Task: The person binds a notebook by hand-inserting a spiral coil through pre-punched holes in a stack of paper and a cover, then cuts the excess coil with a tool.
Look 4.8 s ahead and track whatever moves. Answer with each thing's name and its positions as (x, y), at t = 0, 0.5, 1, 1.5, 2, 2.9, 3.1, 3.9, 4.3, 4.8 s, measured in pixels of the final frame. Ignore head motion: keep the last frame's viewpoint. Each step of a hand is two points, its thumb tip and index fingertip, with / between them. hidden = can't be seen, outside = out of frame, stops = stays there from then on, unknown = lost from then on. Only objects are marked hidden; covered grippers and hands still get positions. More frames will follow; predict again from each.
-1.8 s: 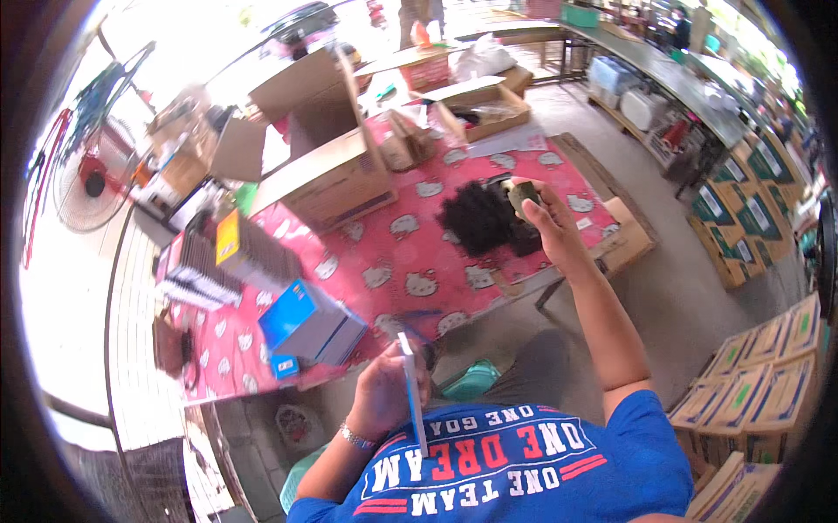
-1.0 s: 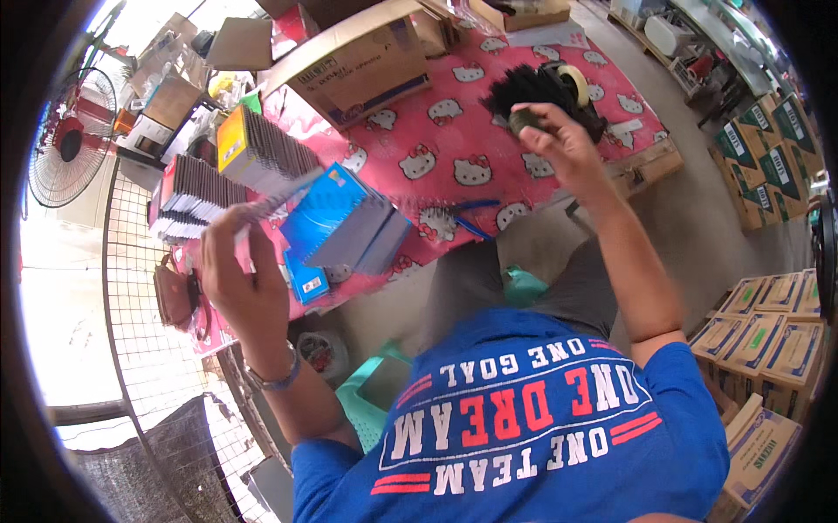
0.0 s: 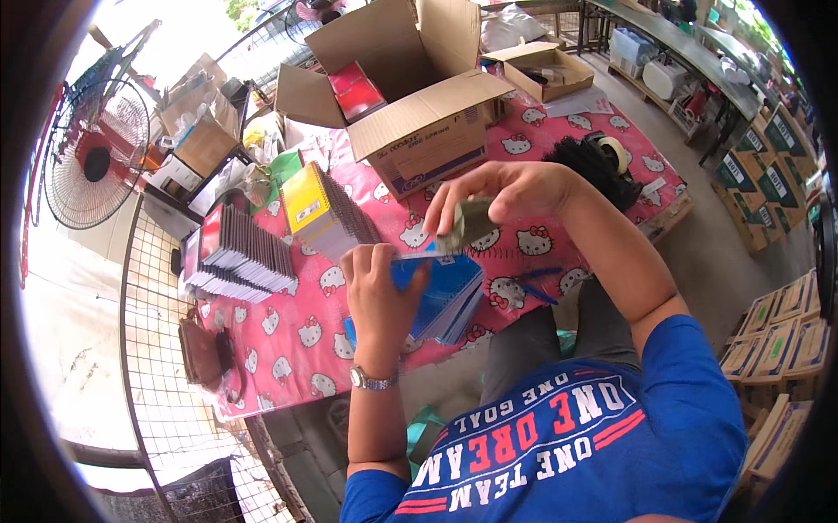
blue pocket notebook: (416, 265) (431, 263) (428, 263) (425, 262) (429, 262) (443, 255) (438, 255) (445, 258) (446, 252) (438, 251)
dark green rubber pad: (469, 224) (454, 217) (451, 221) (430, 213) (406, 224) (448, 170) (427, 198) (427, 209) (424, 220) (425, 211)
black spiral coil: (487, 254) (477, 237) (483, 239) (456, 234) (435, 240) (439, 235) (436, 230) (444, 236) (442, 236) (428, 235)
left hand: (416, 266)/(394, 253) (430, 266)/(406, 253) (431, 270)/(409, 263) (407, 278)/(389, 264) (405, 272)/(385, 258) (410, 262)/(396, 248) (406, 264)/(396, 254) (411, 268)/(400, 255) (412, 263)/(401, 257) (406, 262)/(389, 260)
right hand: (491, 222)/(442, 226) (461, 236)/(436, 231) (466, 229)/(434, 238) (440, 230)/(409, 236) (426, 232)/(395, 241) (441, 158)/(408, 180) (427, 204)/(404, 215) (420, 210)/(401, 224) (418, 222)/(395, 233) (419, 206)/(392, 215)

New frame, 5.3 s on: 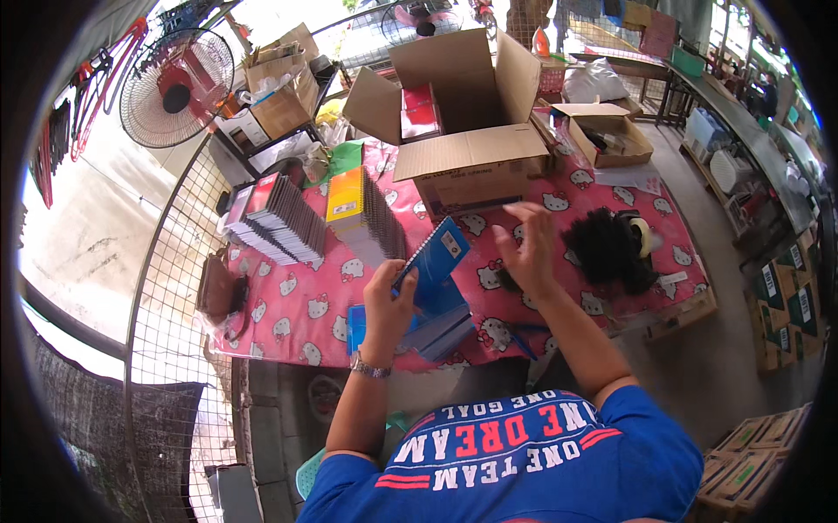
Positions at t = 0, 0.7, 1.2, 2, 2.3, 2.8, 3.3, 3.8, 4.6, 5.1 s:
blue pocket notebook: (435, 258) (418, 274) (416, 269) (410, 272) (427, 260) (529, 291) (650, 378) (671, 421) (669, 434) (656, 427)
black spiral coil: (422, 248) (409, 271) (405, 270) (399, 274) (420, 258) (521, 286) (649, 366) (678, 412) (674, 428) (661, 420)
left hand: (415, 273)/(411, 268) (415, 275)/(413, 272) (415, 272)/(406, 271) (408, 274)/(398, 268) (411, 270)/(407, 274) (512, 288)/(505, 282) (647, 370)/(644, 358) (671, 409)/(661, 402) (665, 423)/(663, 414) (651, 421)/(648, 412)
right hand: (498, 229)/(510, 206) (419, 265)/(416, 263) (439, 270)/(422, 262) (412, 269)/(407, 262) (423, 263)/(417, 254) (533, 304)/(537, 288) (656, 381)/(664, 376) (672, 424)/(685, 418) (667, 438)/(677, 431) (657, 430)/(663, 426)

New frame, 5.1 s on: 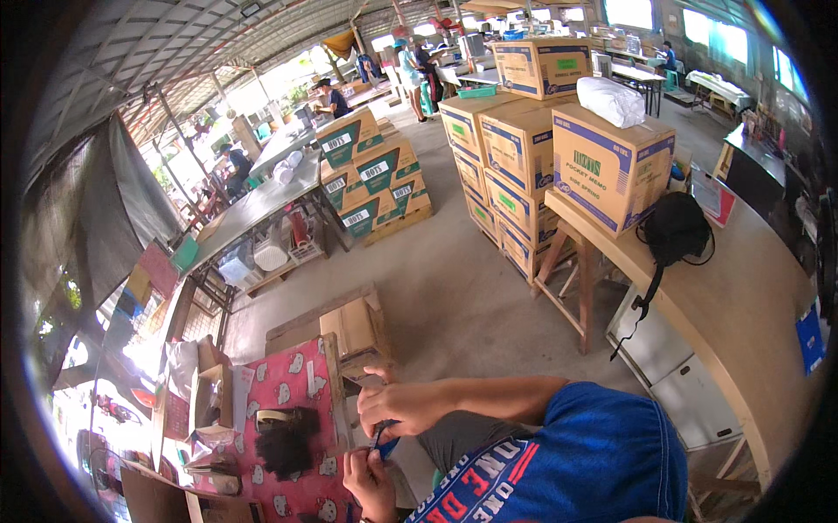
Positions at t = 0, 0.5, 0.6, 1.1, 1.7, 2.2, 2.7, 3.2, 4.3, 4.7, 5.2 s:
blue pocket notebook: (384, 442) (382, 455) (384, 455) (385, 451) (391, 449) (396, 448) (400, 448) (388, 450) outside stops
blue-handled cutting pliers: (353, 522) (353, 522) (353, 522) (353, 522) hidden hidden hidden hidden (372, 521) outside outside
black spiral coil: (376, 439) (375, 446) (375, 448) (374, 454) (376, 453) (381, 442) (384, 443) hidden outside stops
left hand: (376, 451)/(371, 453) (371, 458)/(370, 464) (374, 459)/(371, 465) (380, 457)/(371, 458) (381, 458)/(373, 456) (382, 457)/(375, 458) (389, 458)/(379, 457) (387, 459)/(373, 454) outside outside outside
right hand: (385, 442)/(379, 437) (380, 449)/(378, 447) (380, 449)/(381, 448) (384, 449)/(382, 444) (385, 445)/(381, 441) (391, 447)/(381, 443) (392, 448)/(390, 446) (381, 443)/(383, 444) outside/(360, 519) outside outside

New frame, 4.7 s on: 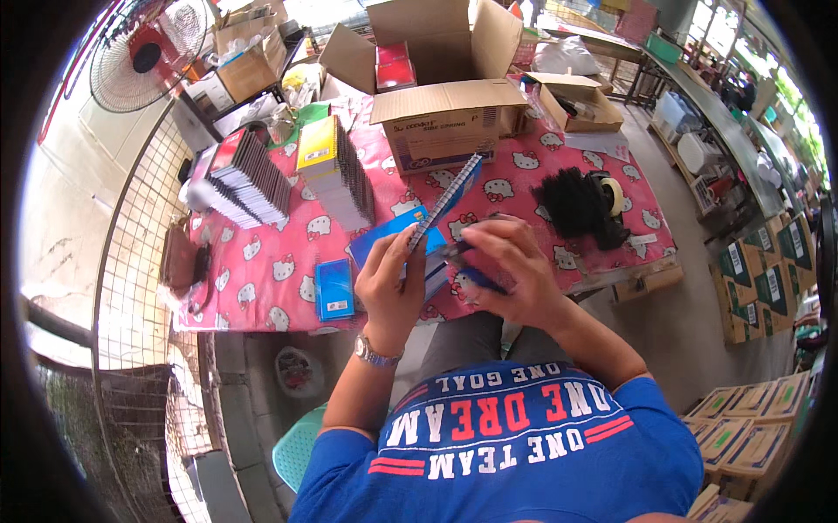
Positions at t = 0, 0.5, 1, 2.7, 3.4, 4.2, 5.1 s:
blue pocket notebook: (445, 203) (442, 214) (369, 205) (352, 253) stops
blue pocket notebook: (386, 238) (386, 238) (386, 238) (358, 264) (399, 218) (410, 230) (402, 222)
blue-handled cutting pliers: (471, 265) (464, 279) (432, 269) (508, 280) stops
black spiral coil: (443, 200) (441, 204) (369, 201) hidden hidden hidden hidden
black spiral coil: hidden hidden hidden (548, 203) (457, 201) (459, 216) (474, 215)
left hand: (414, 245)/(413, 223) (411, 264)/(412, 238) (335, 260)/(334, 241) (352, 237)/(334, 224) (399, 222)/(400, 207) (422, 238)/(420, 215) (418, 233)/(417, 218)
right hand: (470, 289)/(470, 233) (466, 302)/(455, 257) (439, 280)/(422, 261) (550, 208)/(548, 192) (467, 205)/(448, 186) (441, 224)/(428, 194) (469, 233)/(474, 214)

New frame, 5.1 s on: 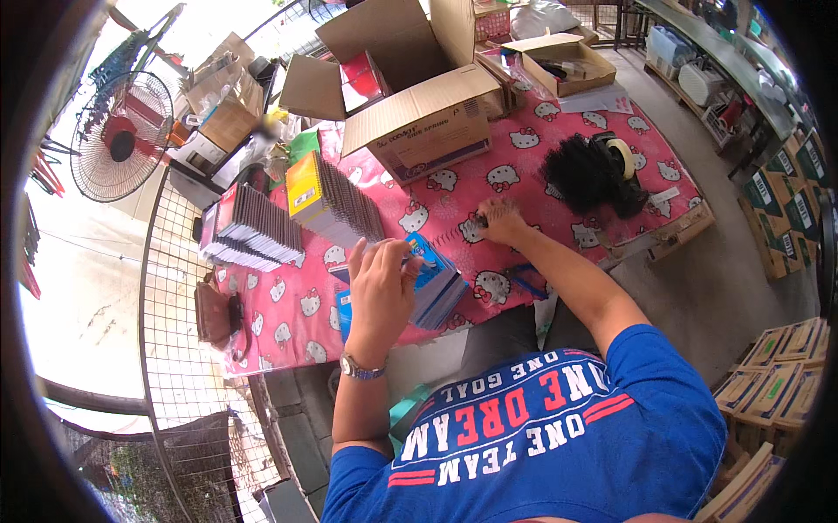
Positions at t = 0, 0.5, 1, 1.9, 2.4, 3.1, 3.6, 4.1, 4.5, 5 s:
blue pocket notebook: (390, 259) (391, 267) (393, 262) (376, 261) (389, 254) (368, 247) (375, 245) (343, 242) (307, 257) (286, 293)
dark green rubber pad: (482, 221) (432, 218) (413, 229) (383, 229) (390, 211) (475, 242) stops
blue-handled cutting pliers: (526, 278) (526, 278) (526, 278) (526, 278) (526, 278) (521, 285) (376, 296) (377, 303) (358, 315) (408, 272)
black spiral coil: (465, 229) (473, 235) (460, 248) (409, 249) (397, 240) (387, 217) (392, 226) (363, 226) (336, 228) (308, 283)
left hand: (413, 261)/(407, 248) (403, 268)/(383, 257) (411, 264)/(390, 251) (371, 270)/(361, 254) (374, 262)/(363, 253) (371, 254)/(371, 257) (376, 266)/(372, 257) (357, 280)/(347, 266) (337, 293)/(323, 282) (298, 316)/(291, 306)
right hand: (479, 231)/(480, 211) (429, 214)/(400, 220) (424, 241)/(405, 239) (390, 242)/(370, 246) (390, 188)/(368, 207) (531, 290)/(527, 259) (412, 301)/(394, 261) (405, 308)/(381, 272) (388, 325)/(361, 290) (424, 293)/(410, 255)

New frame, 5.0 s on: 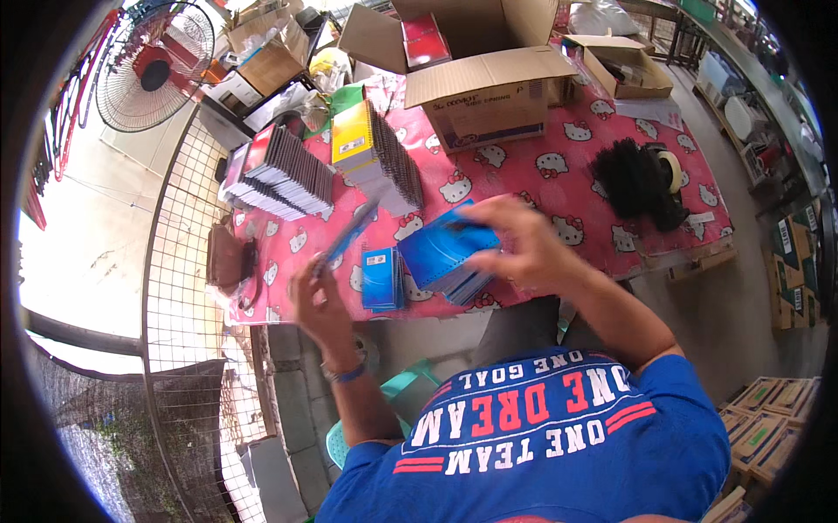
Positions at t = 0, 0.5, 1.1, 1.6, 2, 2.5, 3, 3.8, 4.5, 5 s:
blue pocket notebook: (348, 235) (417, 269) stops
blue pocket notebook: (443, 245) (431, 253) (445, 246) (442, 228) (445, 217) (455, 220) (461, 222) (460, 229) (448, 227) (451, 226)
dark green rubber pad: (532, 221) (532, 221) (532, 221) (532, 221) (532, 221) (526, 225) (523, 228) (486, 192) (455, 193) (435, 195)
blue-handled cutting pliers: (474, 238) (566, 266) stops
black spiral coil: hidden hidden (561, 182) (512, 210) (515, 209) (511, 219) (527, 233) (519, 231) (486, 219) (457, 218)
left hand: (328, 266)/(322, 254) (374, 252)/(373, 240) (460, 268)/(463, 246) (458, 227)/(456, 215) (468, 221)/(466, 210) (480, 228)/(482, 202) (474, 225)/(475, 213) (468, 231)/(449, 216) (407, 235)/(404, 214) (409, 231)/(401, 212)
right hand: (477, 263)/(468, 220) (572, 215)/(574, 208) (560, 182)/(552, 168) (506, 208)/(497, 197) (521, 207)/(498, 201) (509, 221)/(500, 198) (531, 242)/(522, 225) (499, 208)/(474, 198) (459, 192)/(436, 193) (453, 203)/(447, 194)

